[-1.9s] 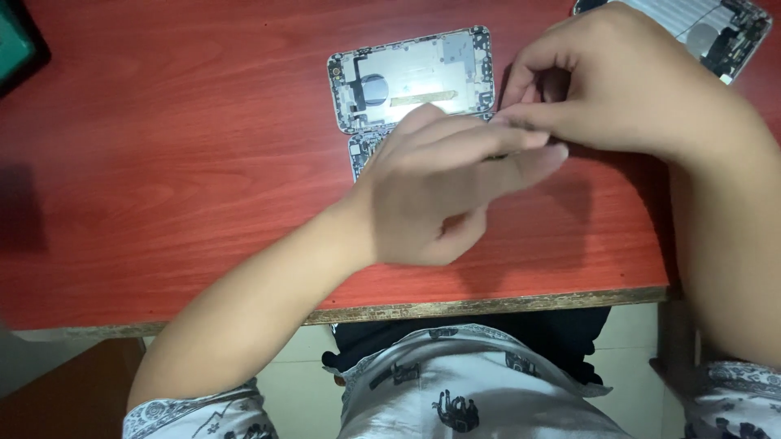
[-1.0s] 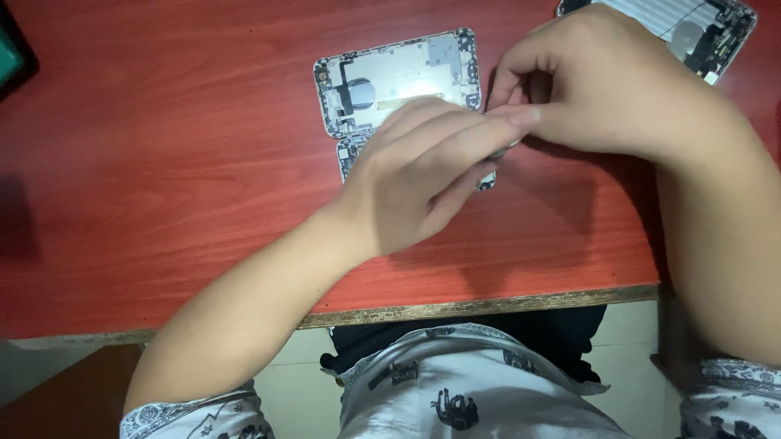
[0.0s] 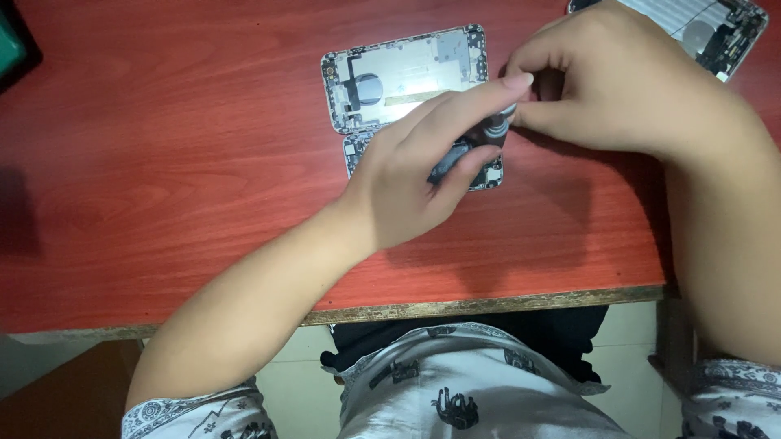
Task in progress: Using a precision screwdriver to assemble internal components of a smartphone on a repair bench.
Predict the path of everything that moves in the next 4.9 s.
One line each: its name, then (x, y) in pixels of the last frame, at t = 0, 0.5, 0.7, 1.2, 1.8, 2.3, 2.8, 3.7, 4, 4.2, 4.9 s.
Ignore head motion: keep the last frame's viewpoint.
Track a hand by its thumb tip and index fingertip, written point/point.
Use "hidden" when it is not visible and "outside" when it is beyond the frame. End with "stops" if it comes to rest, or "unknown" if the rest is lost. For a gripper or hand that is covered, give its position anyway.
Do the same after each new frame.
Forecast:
gray precision screwdriver: (495, 128) (497, 136) (498, 141) (491, 129) (483, 114) (491, 122) (493, 122) (488, 120) stops
left hand: (491, 145)/(515, 93) (492, 145)/(520, 102) (480, 152)/(521, 115) (481, 149)/(537, 131) (489, 138)/(490, 62) (491, 140)/(504, 82) stops

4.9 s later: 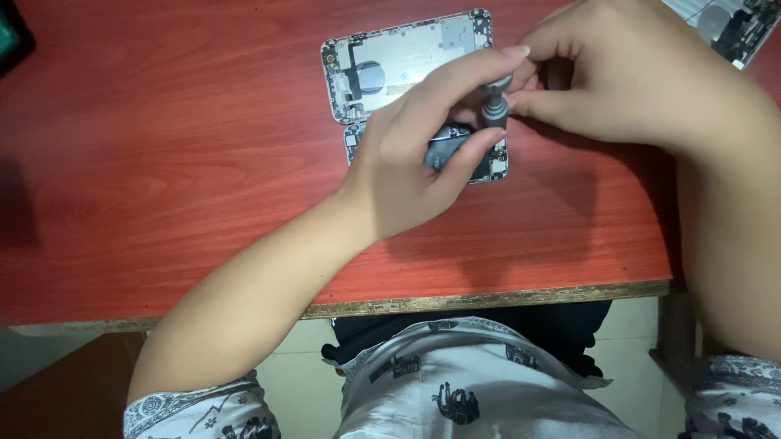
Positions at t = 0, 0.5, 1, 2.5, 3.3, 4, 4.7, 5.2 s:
gray precision screwdriver: (494, 109) (493, 106) (496, 105) (498, 106) (410, 41) (396, 37) (394, 37) (386, 39)
left hand: (495, 124)/(510, 64) (492, 125)/(508, 64) (493, 124)/(510, 60) (494, 124)/(514, 62) (442, 73)/outside (427, 64)/outside (428, 66)/outside (425, 69)/outside
right hand: (522, 95)/(535, 104) (523, 98)/(530, 106) (523, 98)/(530, 106) (525, 96)/(534, 106) (491, 78)/(503, 72) (471, 100)/(475, 88) (473, 90)/(479, 82) (478, 79)/(489, 72)

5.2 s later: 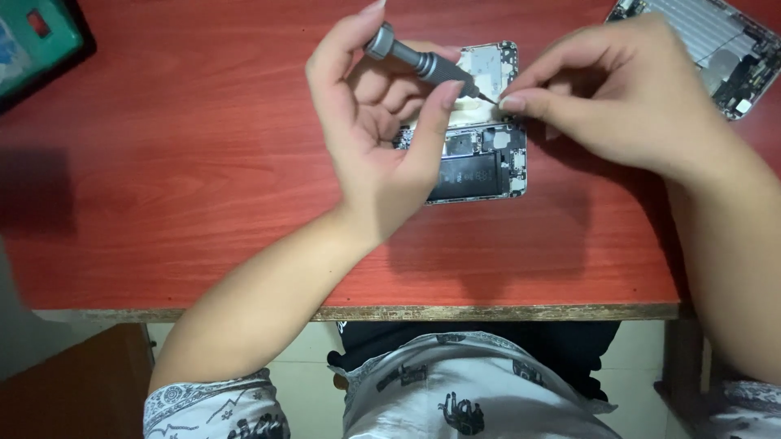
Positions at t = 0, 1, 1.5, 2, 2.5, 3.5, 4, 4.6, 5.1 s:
gray precision screwdriver: (427, 66) (529, 146) (543, 150) (536, 143) (530, 137) stops
left hand: (458, 93)/(383, 21) (527, 162)/(550, 114) (477, 199)/(569, 160) (531, 159)/(580, 137) (521, 151)/(544, 98) (495, 169)/(581, 148) (527, 156)/(546, 104) (527, 153)/(547, 105) (525, 151)/(543, 99)
right hand: (502, 104)/(512, 98) (545, 123)/(537, 127) (549, 129)/(538, 127) (559, 132)/(536, 131) (546, 124)/(548, 128) (521, 136)/(536, 134) (543, 122)/(551, 130) (546, 123)/(556, 132) (544, 126)/(546, 128)

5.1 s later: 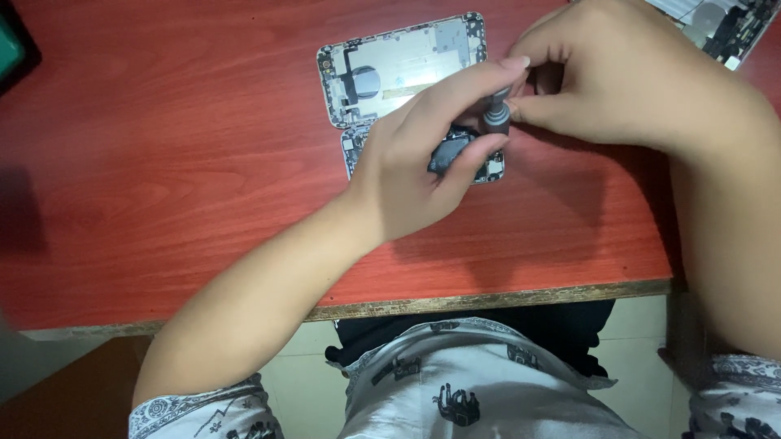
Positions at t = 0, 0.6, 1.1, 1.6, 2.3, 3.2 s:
gray precision screwdriver: (497, 115) (503, 137) (496, 120) stops
left hand: (496, 132)/(508, 74) (497, 139)/(523, 98) (497, 137)/(511, 80) stops

